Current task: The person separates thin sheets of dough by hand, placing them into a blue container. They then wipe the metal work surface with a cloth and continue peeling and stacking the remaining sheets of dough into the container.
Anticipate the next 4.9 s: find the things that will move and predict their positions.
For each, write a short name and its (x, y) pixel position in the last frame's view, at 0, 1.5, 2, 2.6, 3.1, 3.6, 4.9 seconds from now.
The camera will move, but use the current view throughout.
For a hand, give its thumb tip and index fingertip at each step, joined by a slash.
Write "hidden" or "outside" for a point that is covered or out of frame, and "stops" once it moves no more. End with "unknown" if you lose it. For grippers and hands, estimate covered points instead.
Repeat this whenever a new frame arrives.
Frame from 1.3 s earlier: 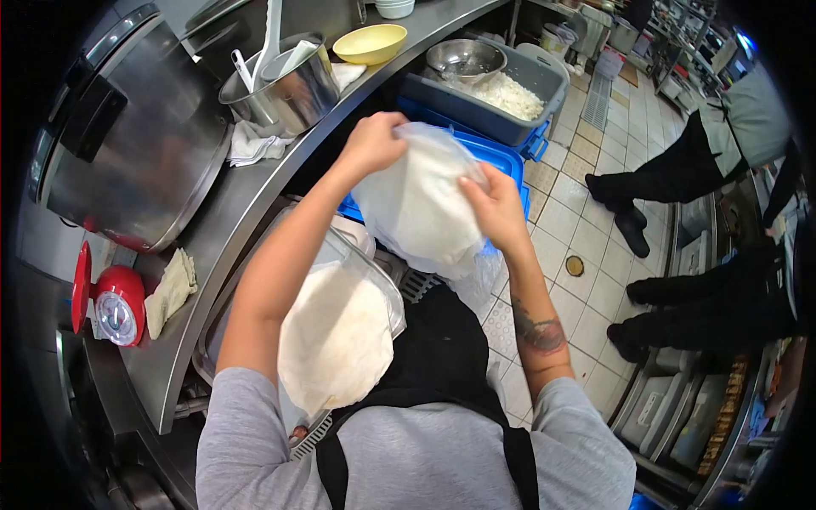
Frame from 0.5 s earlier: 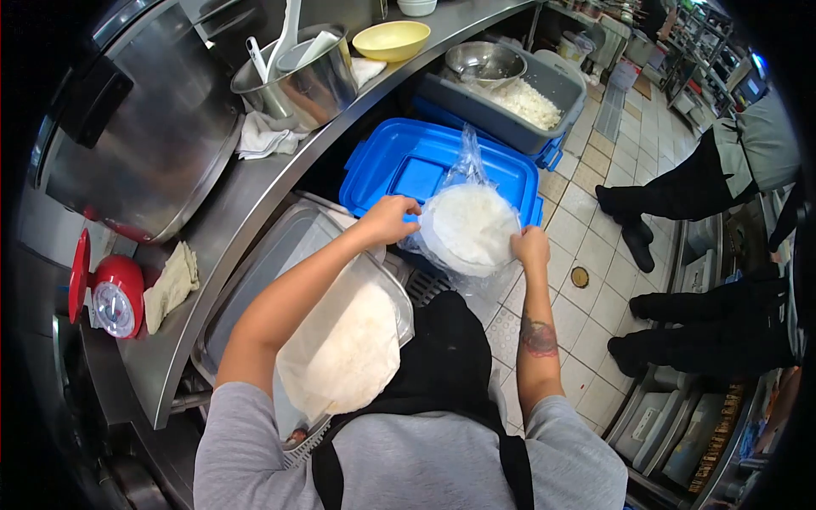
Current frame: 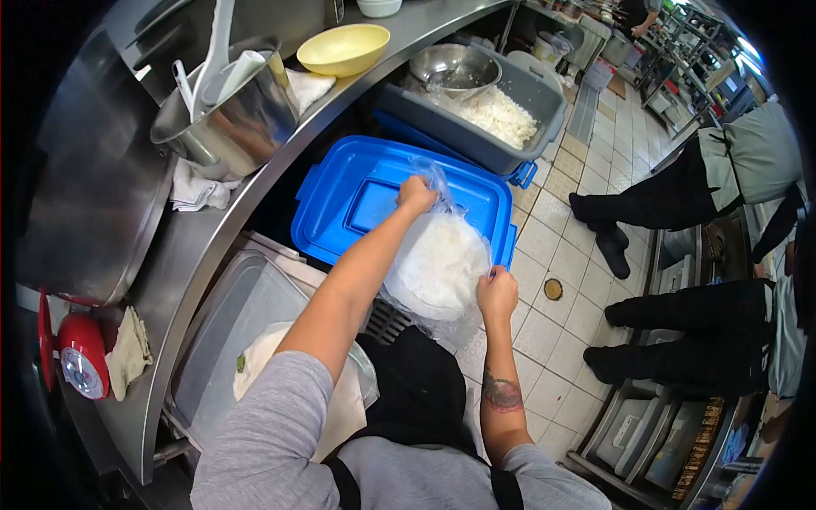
thin round dough sheet: (441, 259) (388, 291) stops
thin round dough sheet: hidden (290, 411) (282, 428) (276, 447) (290, 412) (286, 422) (285, 427)
left hand: (436, 193)/(426, 187) (279, 447)/(279, 450) (273, 445)/(283, 449) (256, 444)/(259, 426) (238, 433)/(243, 408) (281, 452)/(270, 445) (275, 427)/(275, 428)
right hand: (484, 279)/(492, 275) (341, 450)/(328, 438) (315, 423)/(326, 422) (313, 472)/(319, 472) (350, 406)/(337, 401) (348, 421)/(346, 402) (295, 431)/(298, 420)

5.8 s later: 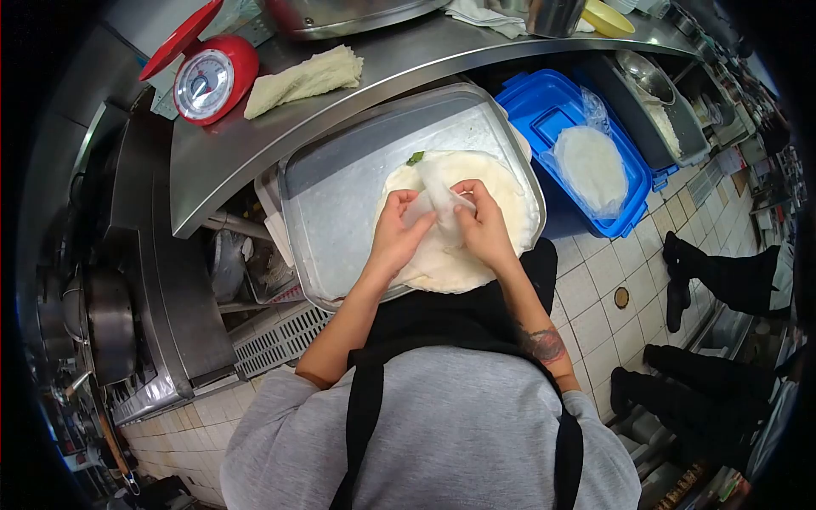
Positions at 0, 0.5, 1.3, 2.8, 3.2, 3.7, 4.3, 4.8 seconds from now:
thin round dough sheet: (440, 208) (466, 213) (465, 213) (475, 212) (478, 207) (500, 235) (554, 221) (601, 257)
left hand: (424, 203)/(420, 204) (425, 194)/(423, 200) (423, 183)/(415, 186) (439, 179)/(431, 178) (448, 196)/(441, 186) (486, 230)/(480, 225) (325, 163)/(333, 159) (415, 173)/(418, 173)
right hand: (457, 206)/(457, 194) (506, 181)/(503, 185) (520, 187)/(526, 195) (515, 201)/(522, 192) (501, 205)/(498, 190) (503, 256)/(515, 209) (629, 209)/(620, 222) (636, 200)/(631, 216)

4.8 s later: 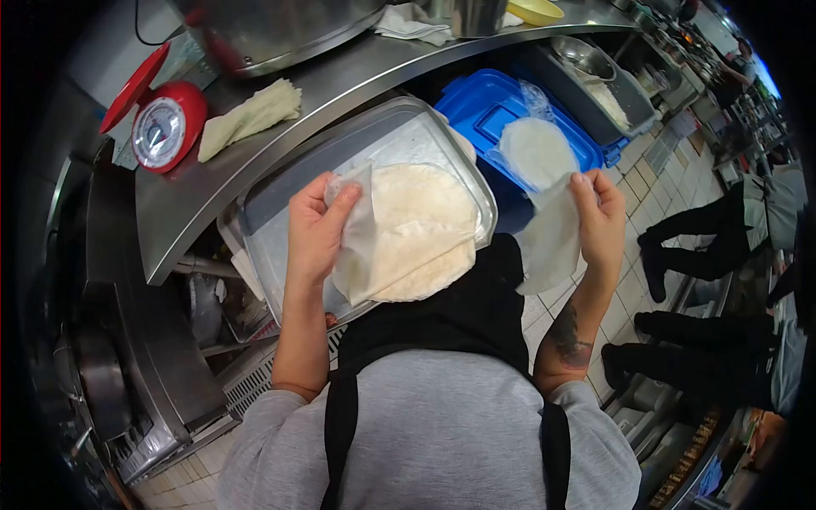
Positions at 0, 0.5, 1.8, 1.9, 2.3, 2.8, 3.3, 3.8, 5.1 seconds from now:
thin round dough sheet: (551, 237) (562, 224) (608, 198) (608, 204) (594, 222) (604, 210) (577, 164) (581, 115) (541, 147)
thin round dough sheet: (356, 236) (409, 237) stops
left hand: (355, 191)/(359, 190) (492, 196)/(493, 156) (537, 192)/(542, 149) (528, 171)/(516, 167) (544, 186)/(544, 194) (603, 180)/(614, 175) (571, 140)/(564, 131) (563, 93)/(564, 92) (539, 175)/(533, 169)
right hand: (575, 175)/(574, 192) (642, 143)/(626, 146) (641, 150)/(613, 142) (644, 152)/(618, 143) (647, 207)/(635, 185) (618, 206)/(642, 175) (634, 149)/(633, 148) (615, 117)/(615, 117) (564, 172)/(576, 158)

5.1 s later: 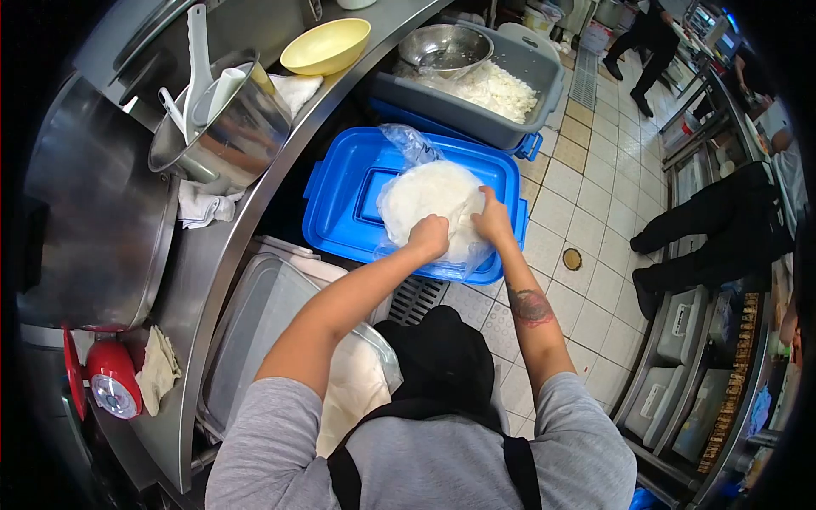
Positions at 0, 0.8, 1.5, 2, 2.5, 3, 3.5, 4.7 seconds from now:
thin round dough sheet: (433, 204) (435, 216) (421, 245) (421, 245) (421, 245) (421, 245) (421, 245) hidden
thin round dough sheet: (353, 389) (353, 389) (353, 389) (333, 391) (249, 425) (296, 424) (396, 203) (411, 251)
left hand: (446, 238)/(438, 233) (445, 283)/(449, 263) (268, 407)/(258, 396) (297, 393)/(288, 388) (224, 426)/(225, 424) (236, 401)/(224, 388) (343, 190)/(343, 175) (284, 433)/(276, 426)
right hand: (474, 216)/(483, 188) (483, 226)/(483, 209) (355, 342)/(350, 331) (345, 381)/(345, 359) (324, 393)/(316, 351) (323, 377)/(327, 370) (439, 188)/(443, 187) (361, 360)/(355, 343)

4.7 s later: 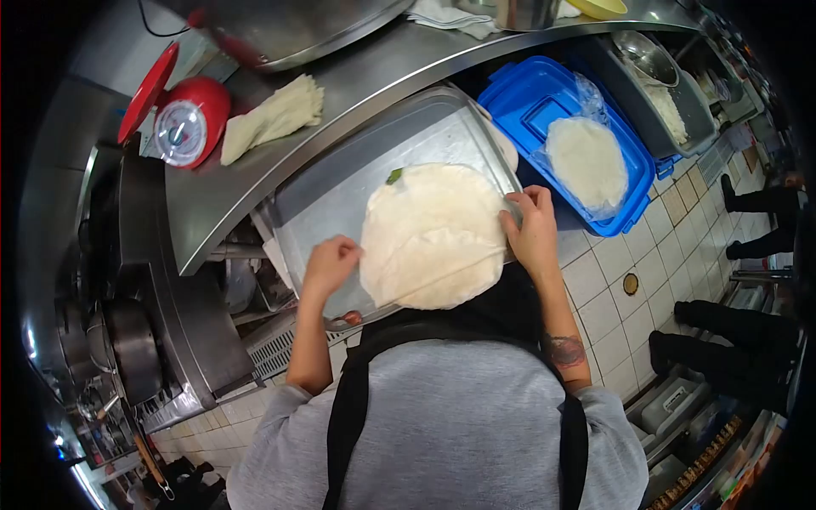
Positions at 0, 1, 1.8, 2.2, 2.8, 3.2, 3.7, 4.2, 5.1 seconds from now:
thin round dough sheet: (433, 235) (425, 222) (458, 205) (453, 202) (461, 200) (457, 202) (457, 201) (441, 231) (460, 211)
left hand: (359, 255)/(352, 245) (365, 238)/(360, 218) (391, 202)/(399, 194) (403, 242)/(410, 239) (430, 241)/(428, 242) (418, 226)/(414, 233) (401, 219)/(410, 221) (401, 231)/(422, 203) (397, 217)/(396, 207)
right hand: (507, 215)/(513, 198) (477, 231)/(477, 227) (454, 274)/(455, 267) (425, 265)/(430, 251) (441, 243)/(438, 251) (442, 247)/(439, 245) (432, 261)/(437, 259) (464, 238)/(486, 201) (472, 269)/(466, 259)

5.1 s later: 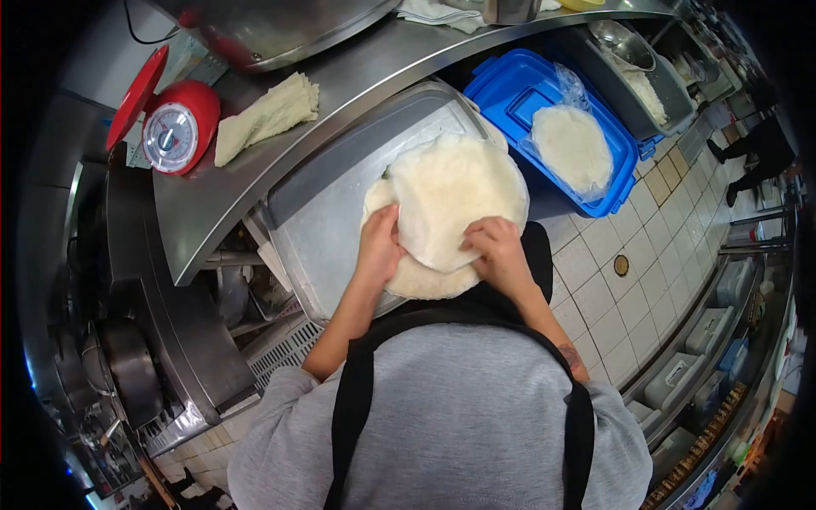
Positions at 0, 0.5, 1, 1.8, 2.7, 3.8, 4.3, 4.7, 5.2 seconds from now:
thin round dough sheet: (456, 200) (454, 194) (460, 191) (474, 193) (486, 195) (489, 191) (490, 191) (490, 190) (490, 199)
left hand: (397, 209)/(394, 199) (408, 234)/(408, 228) (425, 232)/(420, 224) (420, 211)/(418, 209) (446, 226)/(443, 225) (442, 223)/(441, 225) (446, 229)/(441, 231) (452, 245)/(443, 247) (459, 200)/(447, 196)
right hand: (475, 255)/(469, 244) (427, 251)/(432, 236) (439, 234)/(442, 233) (436, 235)/(441, 226) (451, 227)/(453, 224) (451, 217)/(452, 217) (450, 217)/(448, 217) (451, 217)/(451, 218) (435, 246)/(438, 240)

